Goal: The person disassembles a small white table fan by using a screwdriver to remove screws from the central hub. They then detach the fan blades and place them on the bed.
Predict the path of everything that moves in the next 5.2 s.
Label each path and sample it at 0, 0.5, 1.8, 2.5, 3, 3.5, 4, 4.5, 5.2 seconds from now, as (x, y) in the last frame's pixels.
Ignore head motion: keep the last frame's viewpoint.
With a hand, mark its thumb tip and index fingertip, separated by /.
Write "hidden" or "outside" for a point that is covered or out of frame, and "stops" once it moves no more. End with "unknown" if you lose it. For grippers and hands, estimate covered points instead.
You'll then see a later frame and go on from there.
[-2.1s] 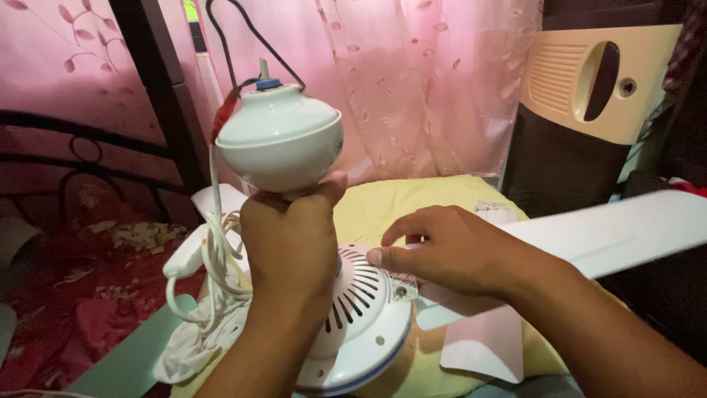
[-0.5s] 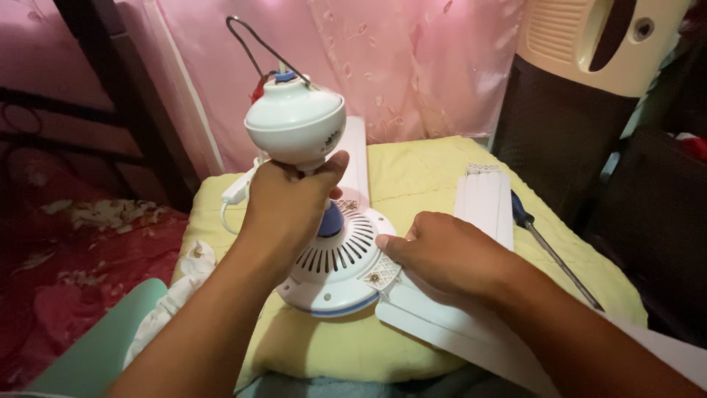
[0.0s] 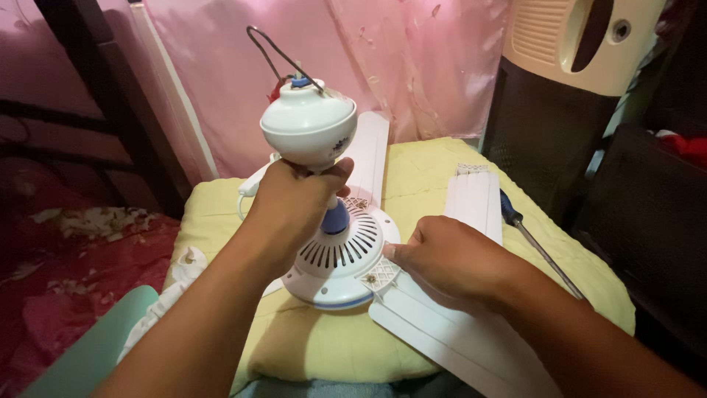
white fan with attached blades: (333, 216) (320, 227) (329, 234) (324, 240) stops
blue-handled screwdriver: (523, 230) (523, 230) (533, 237) (541, 216) (464, 185) (421, 192) (410, 190) (399, 185) (390, 188)
loose white fan blade: (474, 216) (474, 216) (474, 216) (474, 216) (474, 216) (474, 216) (463, 241) (439, 210) (415, 209)
left hand: (349, 166)/(341, 171) (324, 198)/(329, 191) (383, 255)/(359, 298) (441, 249)/(423, 276) (463, 221)/(460, 238) (416, 232)/(424, 257) (406, 231)/(415, 249) (396, 228)/(407, 251) (390, 230)/(403, 236)
right hand: (379, 251)/(420, 274) (379, 268)/(407, 279) (541, 255)/(550, 253) (544, 228)/(554, 245) (456, 198)/(459, 216) (470, 228)/(493, 251) (475, 250)/(494, 269) (455, 199)/(458, 210) (428, 231)/(432, 231)

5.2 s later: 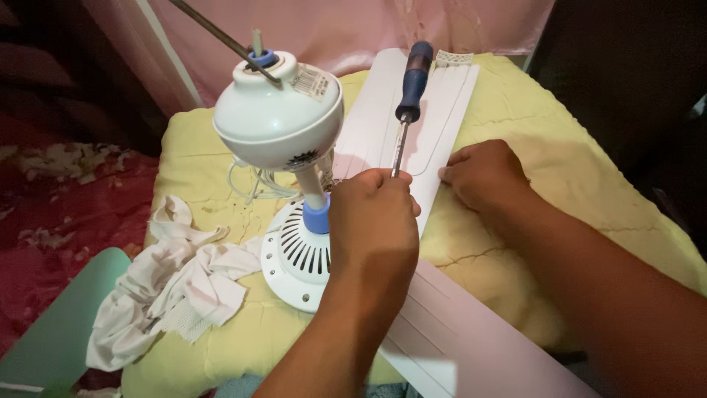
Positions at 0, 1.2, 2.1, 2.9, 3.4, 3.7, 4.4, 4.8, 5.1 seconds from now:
blue-handled screwdriver: (404, 127) (418, 95) (332, 115) (319, 123) (312, 121) (302, 141) (308, 160) (309, 165) (320, 148)
left hand: (400, 180)/(416, 185) (396, 175)/(413, 180) (329, 232)/(342, 223) (295, 156)/(321, 143) outside/(316, 37) outside/(324, 43) (341, 52)/(320, 63) (372, 74)/(263, 78) (378, 50)/(296, 69)
right hand: (445, 173)/(449, 172) (410, 93)/(401, 129) (318, 151)/(324, 142) (312, 156)/(312, 147) (316, 178)/(311, 183) (385, 213)/(381, 211) (367, 246)/(363, 239) (337, 234)/(332, 210) (324, 201)/(318, 193)

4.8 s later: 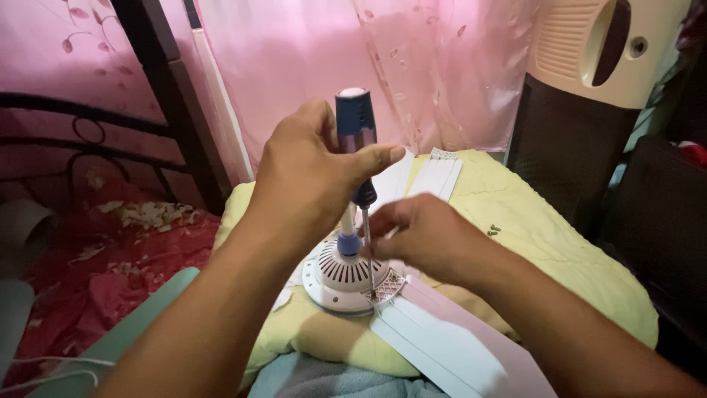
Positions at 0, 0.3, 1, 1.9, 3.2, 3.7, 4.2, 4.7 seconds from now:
blue-handled screwdriver: (363, 195) (367, 191) (360, 192) (355, 185) (369, 173) (360, 181) (364, 175) (356, 185)
left hand: (397, 154)/(347, 154) (400, 144)/(362, 151) (399, 148)/(369, 152) (370, 136)/(343, 134) (377, 137)/(372, 125) (391, 137)/(370, 139) (371, 149)/(371, 137) (385, 151)/(368, 150)
right hand: (370, 253)/(365, 241) (363, 228)/(359, 225) (356, 235)/(369, 227) (363, 226)/(360, 220) (415, 261)/(401, 251) (376, 231)/(379, 218) (375, 222)/(369, 217) (360, 234)/(364, 229)

